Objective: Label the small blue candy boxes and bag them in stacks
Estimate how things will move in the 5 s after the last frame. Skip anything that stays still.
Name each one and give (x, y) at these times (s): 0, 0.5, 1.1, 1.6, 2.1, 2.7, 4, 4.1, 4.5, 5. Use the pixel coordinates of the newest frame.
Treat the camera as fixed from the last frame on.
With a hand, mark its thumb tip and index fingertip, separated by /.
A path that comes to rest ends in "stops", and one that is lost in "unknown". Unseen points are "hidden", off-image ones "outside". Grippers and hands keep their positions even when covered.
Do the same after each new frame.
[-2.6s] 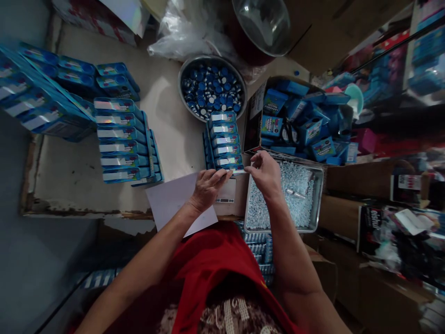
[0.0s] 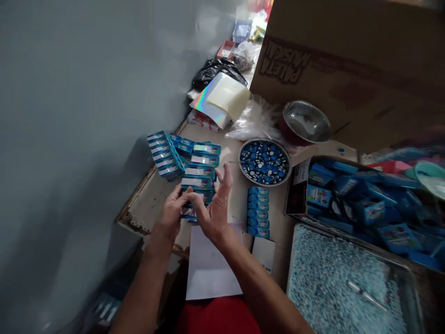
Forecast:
partly used silver label sheet: (213, 264) (213, 264) (213, 264) (213, 264) (213, 264) (212, 255) (216, 269) (218, 269) (218, 266) (226, 257)
holographic label strip: hidden (251, 197) (265, 199) (258, 188) stops
left hand: (197, 189)/(197, 182) (234, 214)/(228, 202) (260, 197)/(255, 200) (253, 186)/(250, 188) (254, 187)/(251, 190) (223, 242)/(226, 238) (225, 233)/(226, 235) (226, 233)/(227, 235) (226, 230)/(226, 232) (236, 221)/(241, 227)
right hand: (196, 193)/(232, 165) (266, 210)/(268, 195) (272, 198)/(277, 195) (264, 187)/(267, 185) (263, 189)/(271, 188) (234, 227)/(230, 222) (235, 246)/(229, 233) (234, 243)/(229, 232) (237, 252)/(238, 250) (253, 242)/(255, 242)

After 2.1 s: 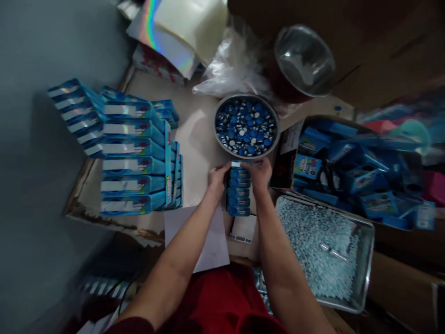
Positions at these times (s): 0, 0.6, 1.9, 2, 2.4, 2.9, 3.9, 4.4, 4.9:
partly used silver label sheet: (200, 238) (183, 246) (192, 254) (193, 254) (193, 251) (197, 248) (197, 242) stops
holographic label strip: hidden hidden hidden hidden hidden (219, 219) (234, 174) stops
left hand: (232, 163)/(229, 166) (199, 225)/(203, 220) (202, 215)/(203, 216) (202, 215)/(204, 216) (202, 212)/(203, 213) (208, 207)/(217, 211) (230, 172)/(228, 172) (226, 176)/(218, 167) (232, 196)/(229, 196)
right hand: (244, 164)/(252, 162) (208, 211)/(204, 206) (212, 228)/(205, 216) (211, 226)/(205, 214) (213, 236)/(214, 233) (226, 232)/(230, 229) (242, 173)/(243, 175) (247, 171)/(255, 174) unknown

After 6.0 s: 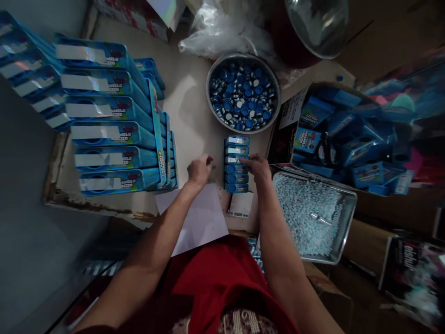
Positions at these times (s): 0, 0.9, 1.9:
partly used silver label sheet: (196, 219) (189, 229) (189, 226)
left hand: (216, 167)/(214, 163) (201, 194)/(202, 195) (227, 182)/(222, 186)
right hand: (242, 158)/(251, 158) (213, 204)/(209, 196) (238, 186)/(240, 191)

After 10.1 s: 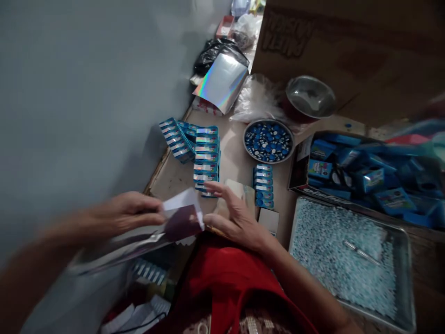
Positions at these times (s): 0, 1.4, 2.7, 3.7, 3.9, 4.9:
full holographic label sheet: (156, 232) (238, 218) (256, 229) (249, 228) (249, 231) (245, 226)
left hand: (170, 214)/(159, 221) (235, 215)/(231, 220) (250, 219)/(249, 218) (244, 217)/(244, 219) (243, 220)/(244, 217) (235, 215)/(238, 219)
right hand: (213, 215)/(211, 188) (244, 217)/(242, 212) (260, 220)/(260, 224) (255, 221)/(253, 222) (253, 223)/(253, 227) (246, 218)/(246, 218)

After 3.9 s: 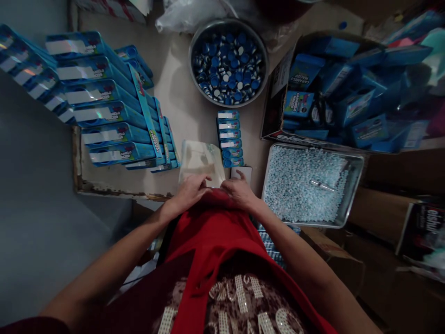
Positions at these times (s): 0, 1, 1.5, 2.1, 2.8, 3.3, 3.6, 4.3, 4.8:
full holographic label sheet: (218, 199) (214, 194) (213, 195) (214, 196) (277, 201) (307, 176) (303, 173) (317, 174) (326, 143)
left hand: (210, 188)/(211, 184) (201, 184)/(207, 187) (198, 183)/(199, 182) (199, 181)/(193, 185) (266, 175)/(259, 178) (280, 156)/(272, 157) (277, 154)/(270, 155) (290, 150)/(283, 151) (301, 118)/(302, 119)
right hand: (221, 189)/(223, 192) (212, 186)/(213, 185) (211, 184)/(213, 184) (204, 185)/(208, 187) (301, 205)/(290, 187) (290, 157)/(286, 151) (270, 160)/(267, 152) (285, 162)/(284, 148) (323, 143)/(325, 148)

